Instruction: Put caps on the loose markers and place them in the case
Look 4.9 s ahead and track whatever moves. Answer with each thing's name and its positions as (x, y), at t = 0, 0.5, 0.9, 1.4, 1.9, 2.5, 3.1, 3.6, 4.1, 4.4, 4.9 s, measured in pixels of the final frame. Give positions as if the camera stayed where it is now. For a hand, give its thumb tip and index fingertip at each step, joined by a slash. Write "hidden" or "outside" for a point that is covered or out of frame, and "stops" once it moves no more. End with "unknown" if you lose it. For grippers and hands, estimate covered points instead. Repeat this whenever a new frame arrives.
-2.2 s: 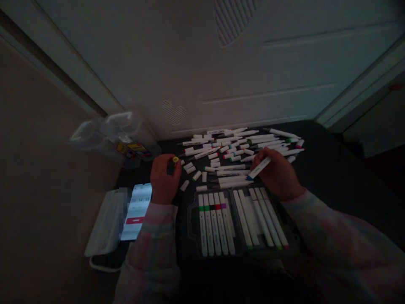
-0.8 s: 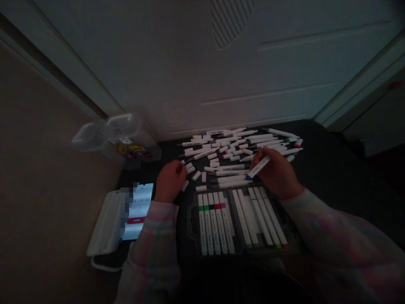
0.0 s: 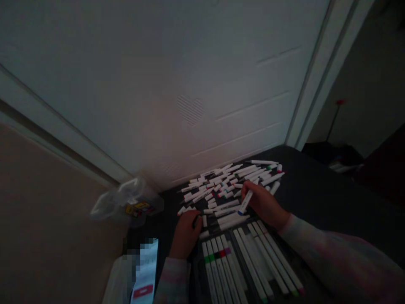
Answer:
white marker with blue end: (246, 201) (246, 200) (246, 197) (255, 183) (254, 170) (264, 160) (260, 161) (259, 163) (243, 169) (239, 175) (240, 177)
white marker cap: hidden hidden hidden hidden hidden hidden hidden (203, 182) (213, 181) (221, 187) (224, 187)
left hand: (199, 219)/(202, 215) (203, 211)/(209, 211) (193, 185)/(196, 184) (198, 185)/(202, 187) (208, 200)/(212, 201) (207, 203)/(210, 204) (207, 203)/(210, 204) (203, 185)/(206, 188) (212, 184)/(217, 189) (220, 191)/(225, 195) (223, 195)/(225, 196)
right hand: (245, 183)/(245, 194) (246, 181)/(244, 195) (247, 179)/(246, 192) (254, 166)/(257, 174) (259, 144)/(257, 159) (263, 137)/(262, 152) (259, 141)/(258, 153) (258, 140)/(258, 155) (240, 149)/(241, 158) (236, 151)/(237, 164) (238, 153)/(237, 166)

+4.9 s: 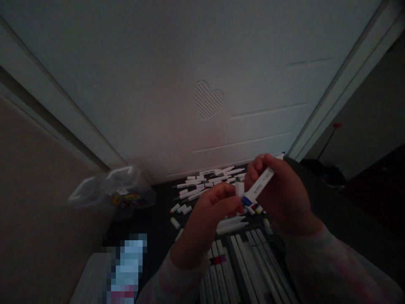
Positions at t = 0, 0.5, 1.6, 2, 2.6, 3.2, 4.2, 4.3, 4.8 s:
white marker with blue end: (262, 182) (265, 184) (290, 176) (296, 174) (295, 174) (296, 174) (292, 174) stops
left hand: (240, 199)/(240, 201) (245, 204)/(247, 204) (201, 194)/(200, 194) (203, 198)/(202, 198) (200, 200)/(201, 199) (202, 202)/(205, 202) (223, 201)/(228, 199) (222, 200)/(225, 201) (226, 201)/(224, 200)
right hand: (264, 154)/(260, 170) (266, 156)/(261, 171) (296, 140)/(282, 159) (299, 139)/(286, 157) (299, 140)/(291, 159) (299, 136)/(289, 158) (296, 144)/(285, 159) stops

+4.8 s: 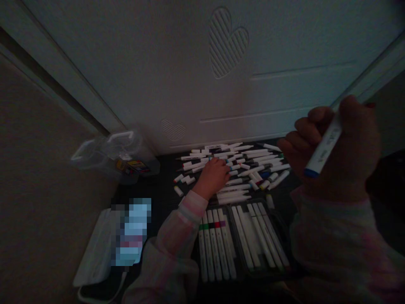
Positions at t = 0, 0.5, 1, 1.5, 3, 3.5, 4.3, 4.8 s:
white marker with blue end: (329, 141) (331, 141) (305, 145) (293, 144) stops
white cap with green end: hidden (235, 169) (236, 157) (237, 158) hidden hidden hidden hidden
left hand: (230, 175)/(228, 174) (231, 173)/(229, 170) (239, 165)/(232, 156) (238, 167)/(239, 156) (224, 178)/(226, 175) (204, 164)/(207, 160) (202, 163)/(203, 163) (205, 164)/(204, 166)
right hand: (352, 94)/(323, 121) (350, 95)/(323, 121) (319, 100)/(302, 127) (304, 106)/(293, 128) (305, 105)/(292, 129) (308, 104)/(294, 128) (305, 105)/(293, 129) (303, 106)/(292, 129)

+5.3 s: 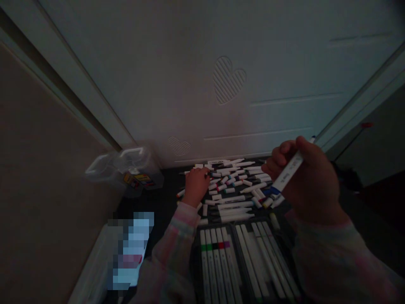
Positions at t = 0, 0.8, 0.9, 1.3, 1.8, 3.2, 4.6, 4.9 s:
white cap with purple end: hidden (212, 167) (212, 168) (212, 167) (198, 169) hidden hidden hidden
left hand: (208, 177)/(210, 174) (215, 169)/(215, 164) (214, 169)/(216, 164) (215, 169)/(216, 165) (201, 172)/(203, 174) (218, 182)/(222, 177) (224, 181)/(221, 182) (226, 182)/(220, 182)

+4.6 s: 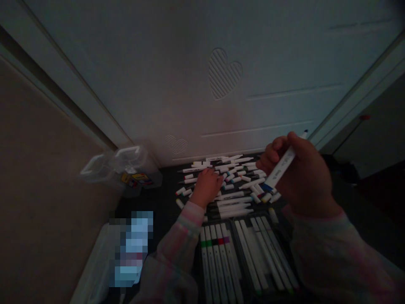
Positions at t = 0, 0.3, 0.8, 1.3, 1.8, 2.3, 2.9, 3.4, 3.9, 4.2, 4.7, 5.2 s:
white marker with blue end: (283, 164) (283, 164) (283, 164) (283, 164) (270, 161) (254, 170) (278, 157) (278, 157) (267, 162) (263, 164) (258, 167) (253, 170)
white cap with turquoise end: hidden hidden hidden hidden (221, 165) (237, 175) (214, 171) hidden hidden hidden hidden hidden
left hand: (222, 178)/(219, 179) (224, 178)/(219, 179) (224, 179)/(218, 179) (222, 176)/(221, 174) (228, 168)/(222, 163) (240, 181)/(240, 171) (217, 174)/(217, 169) (216, 183)/(219, 179) (216, 179)/(218, 177) (214, 171)/(216, 171) (214, 169)/(215, 170) (228, 170)/(229, 167)
right hand: (288, 130)/(280, 150) (287, 130)/(280, 150) (288, 130)/(280, 150) (288, 130)/(280, 150) (262, 144)/(252, 142) (235, 166)/(234, 173) (261, 148)/(257, 149) (260, 153)/(255, 154) (247, 157)/(244, 162) (242, 167)/(242, 171) (241, 174)/(239, 175) (233, 171)/(229, 167)

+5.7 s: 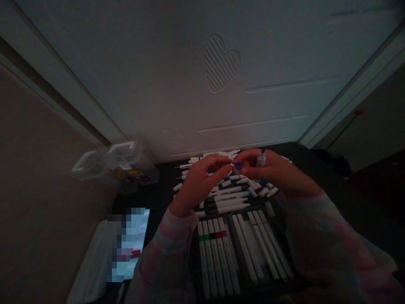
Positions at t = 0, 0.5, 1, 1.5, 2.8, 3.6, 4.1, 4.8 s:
white marker with blue end: (260, 167) hidden hidden hidden hidden (299, 171) (272, 165) (258, 191)
solid blue cap: hidden hidden hidden hidden hidden (256, 176) (226, 166) (225, 170)
left hand: (232, 169)/(234, 166) (220, 161)/(222, 161) (219, 161)/(222, 161) (220, 162)/(222, 161) (218, 160)/(220, 160) (245, 175)/(252, 172) (227, 167)/(225, 161) (217, 160)/(222, 158)
right hand: (239, 172)/(232, 166) (237, 169)/(236, 166) (236, 171)/(235, 165) (253, 169)/(252, 170) (262, 183)/(257, 179) (268, 176)/(262, 166) (255, 169)/(248, 166) (250, 184)/(232, 194)

